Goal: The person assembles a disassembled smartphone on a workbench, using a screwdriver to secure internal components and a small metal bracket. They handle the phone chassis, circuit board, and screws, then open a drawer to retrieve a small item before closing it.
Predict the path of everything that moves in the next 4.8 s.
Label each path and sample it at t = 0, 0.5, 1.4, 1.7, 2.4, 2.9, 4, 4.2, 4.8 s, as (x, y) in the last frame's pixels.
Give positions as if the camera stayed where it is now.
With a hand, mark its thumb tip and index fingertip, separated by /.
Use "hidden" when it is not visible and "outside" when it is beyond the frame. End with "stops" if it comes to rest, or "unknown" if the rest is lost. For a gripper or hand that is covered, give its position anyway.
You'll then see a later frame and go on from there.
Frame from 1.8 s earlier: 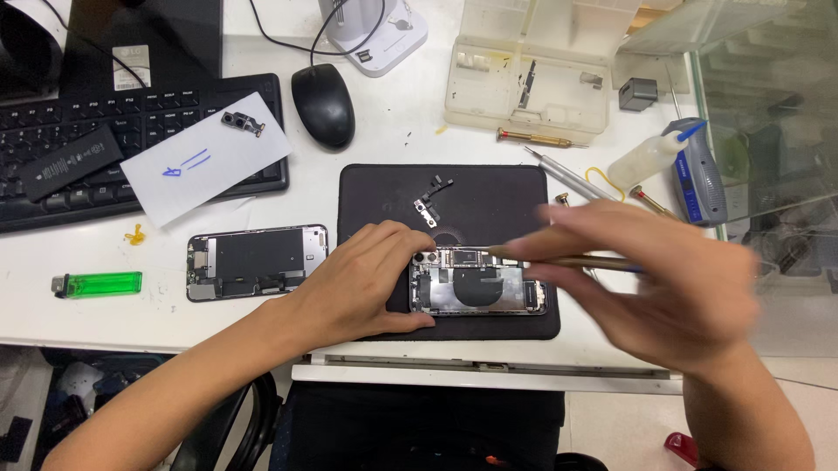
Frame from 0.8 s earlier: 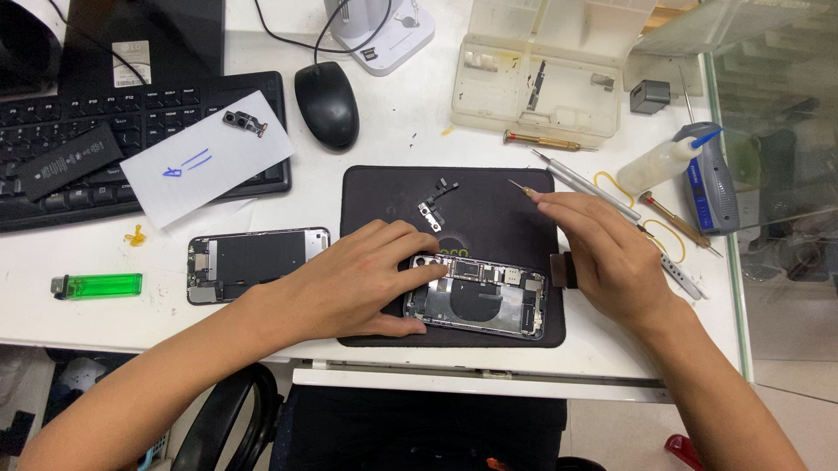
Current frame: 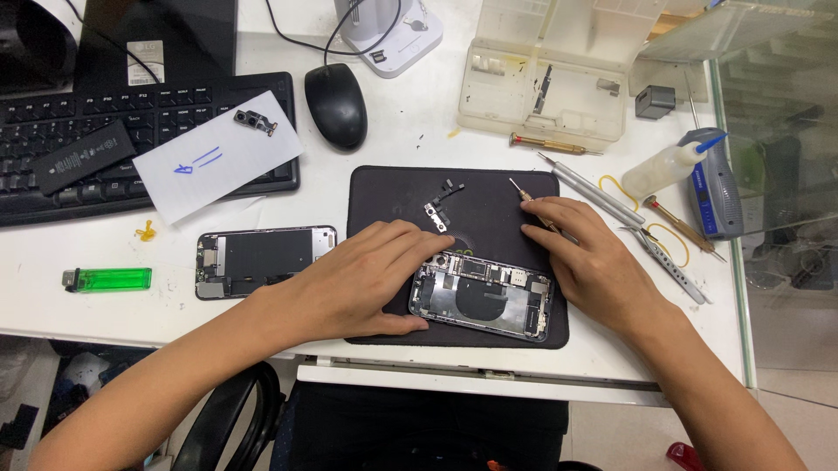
open phone chassis with circuit board: (482, 297) (480, 300) (480, 300) (480, 300) (480, 300) (472, 291) (470, 287) stops
small metal bracket with flex cables: (439, 211) (439, 211) (439, 211) (439, 211) (436, 235) (430, 280) (425, 283) (423, 282) (417, 280)
left hand: (421, 330)/(446, 239) (403, 330)/(416, 247) (426, 246)/(413, 182) (441, 244)/(414, 208) (430, 268)/(423, 224) (423, 313)/(428, 268) (423, 311)/(419, 267) (425, 311)/(421, 267) (421, 308)/(412, 270)
right hand: (548, 254)/(523, 228) (549, 254)/(526, 231) (548, 249)/(532, 228) (552, 252)/(533, 228) (552, 244)/(535, 224) (463, 297)/(460, 263) (452, 285)/(449, 264) (445, 275)/(451, 262) (439, 277)/(439, 259)

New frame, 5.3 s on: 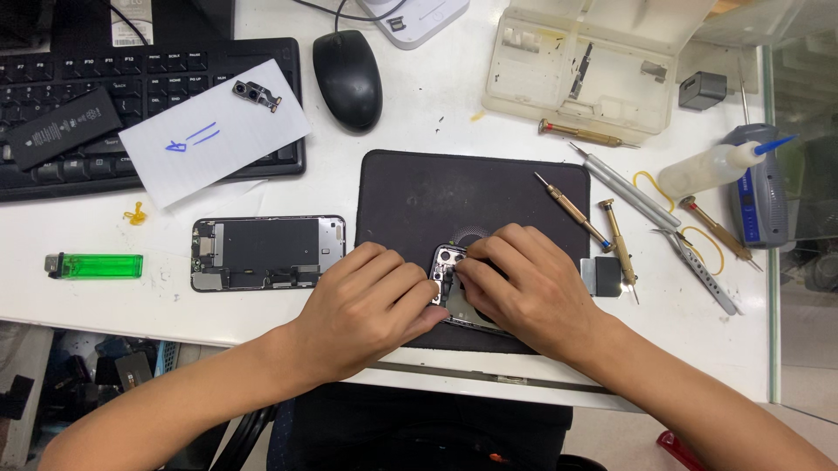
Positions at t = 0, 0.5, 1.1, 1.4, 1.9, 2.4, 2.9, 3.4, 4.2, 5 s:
open phone chassis with circuit board: (490, 293) (491, 294) (492, 297) (491, 297) (491, 296) (496, 297) (500, 297) (502, 298) (498, 298) (505, 303)
left hand: (442, 316)/(424, 296) (435, 311)/(413, 305) (446, 318)/(424, 319) (441, 317)/(423, 312) (436, 307)/(420, 307) (434, 321)/(427, 298) (427, 324)/(425, 310) (427, 327)/(427, 317) (442, 342)/(436, 264) (461, 348)/(468, 273)
right hand: (465, 282)/(461, 263) (466, 282)/(464, 264) (467, 285)/(461, 265) (466, 289)/(459, 269) (460, 292)/(459, 274) (448, 311)/(453, 287) (444, 308)/(454, 288) (445, 304)/(462, 283) (492, 303)/(477, 277) (494, 299)/(499, 282)

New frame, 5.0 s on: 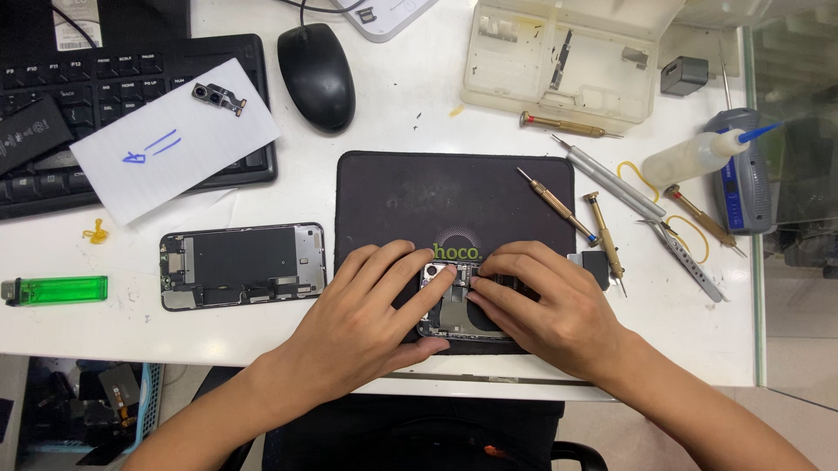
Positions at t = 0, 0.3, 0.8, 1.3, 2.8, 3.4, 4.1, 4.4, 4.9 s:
right hand: (475, 299)/(480, 282) (478, 298)/(483, 281) (489, 310)/(485, 290) (485, 305)/(476, 283) (475, 300)/(463, 276) (475, 294)/(465, 279) (475, 301)/(465, 286) (485, 297)/(463, 280) (474, 311)/(457, 285)

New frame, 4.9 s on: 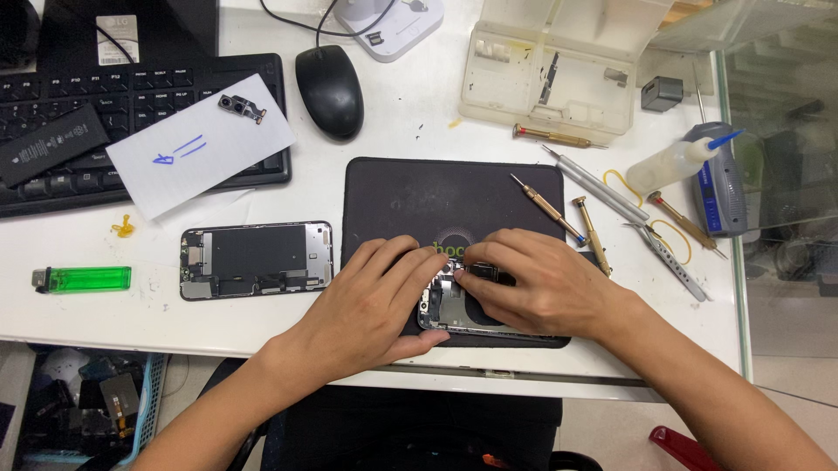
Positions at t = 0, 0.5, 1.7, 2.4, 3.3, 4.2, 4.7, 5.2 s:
open phone chassis with circuit board: (487, 297) (486, 298) (469, 264) (488, 280) (485, 284) stops
dual-lens camera module: (242, 107) (242, 107) (242, 107) (283, 126) (480, 248) (461, 264) (456, 257) (474, 247)
left hand: (447, 340)/(440, 256) (444, 339)/(438, 259) (231, 133)/(235, 96) (254, 136)/(251, 109) (445, 234)/(445, 232) (448, 339)/(447, 218) (441, 338)/(417, 228) (441, 340)/(423, 239)
right hand: (474, 298)/(459, 271) (491, 328)/(473, 253) (465, 306)/(491, 219) (515, 324)/(537, 240) (493, 266)/(487, 259) (485, 285)/(491, 267) (480, 279)/(484, 259) (497, 266)/(504, 251)

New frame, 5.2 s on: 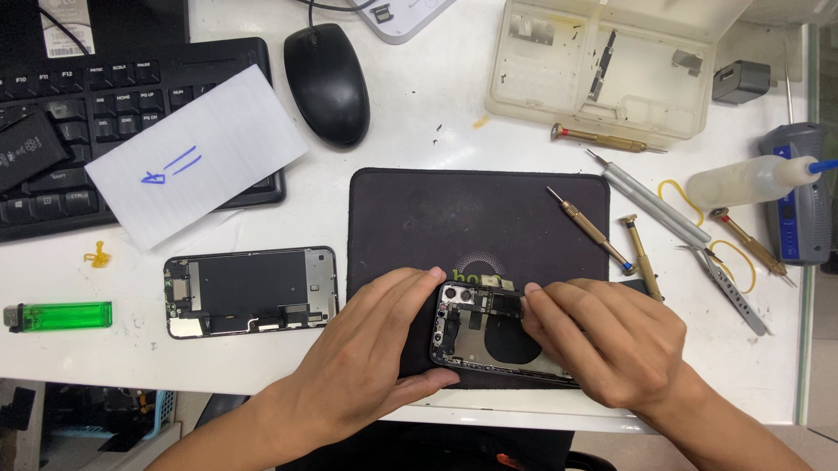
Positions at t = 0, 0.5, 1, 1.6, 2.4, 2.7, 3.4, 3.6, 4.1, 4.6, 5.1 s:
dual-lens camera module: (498, 285) (525, 285) (529, 289) (526, 282) (533, 288) (482, 312) (461, 311) (460, 311) (456, 312) stops
left hand: (454, 383)/(434, 271) (452, 385)/(440, 275) (457, 390)/(433, 284) (453, 394)/(441, 275) (463, 402)/(438, 288) (454, 397)/(435, 270) (461, 416)/(441, 315) (461, 418)/(438, 315) (455, 404)/(435, 318) (445, 373)/(437, 320) (447, 365)/(441, 316)
right hand: (524, 300)/(534, 286) (552, 302)/(562, 286) (552, 312)/(563, 289) (550, 298)/(561, 282) (558, 300)/(566, 283) (512, 333)/(519, 308) (492, 334)/(483, 308) (494, 335)/(482, 308) (494, 344)/(471, 313) (483, 347)/(464, 320) (473, 347)/(463, 316)

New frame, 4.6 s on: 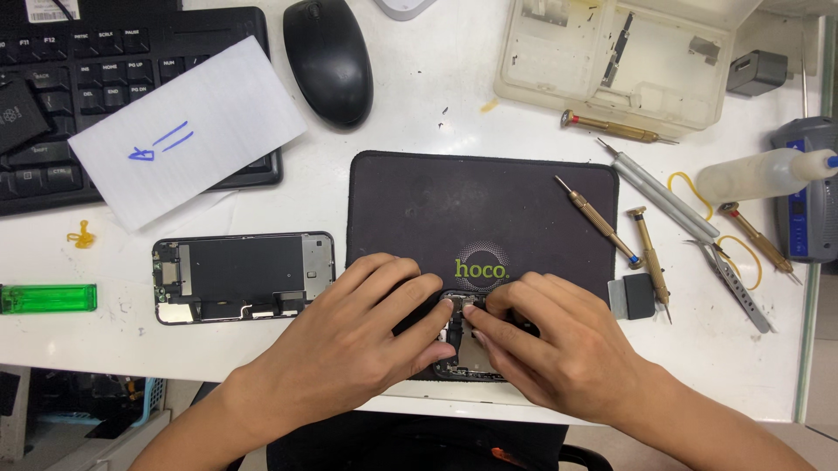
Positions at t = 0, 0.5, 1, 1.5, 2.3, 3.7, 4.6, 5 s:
left hand: (449, 361)/(442, 308) (451, 353)/(447, 303) (451, 372)/(451, 302) (451, 392)/(458, 291) (453, 392)/(457, 289) (459, 390)/(482, 313) (482, 389)/(496, 329) (484, 388)/(491, 322)
right hand: (488, 336)/(471, 309) (477, 336)/(470, 304) (506, 335)/(483, 308) (507, 342)/(491, 315) (502, 334)/(487, 308) (557, 338)/(541, 316) (568, 347)/(553, 316) (566, 363)/(553, 340)

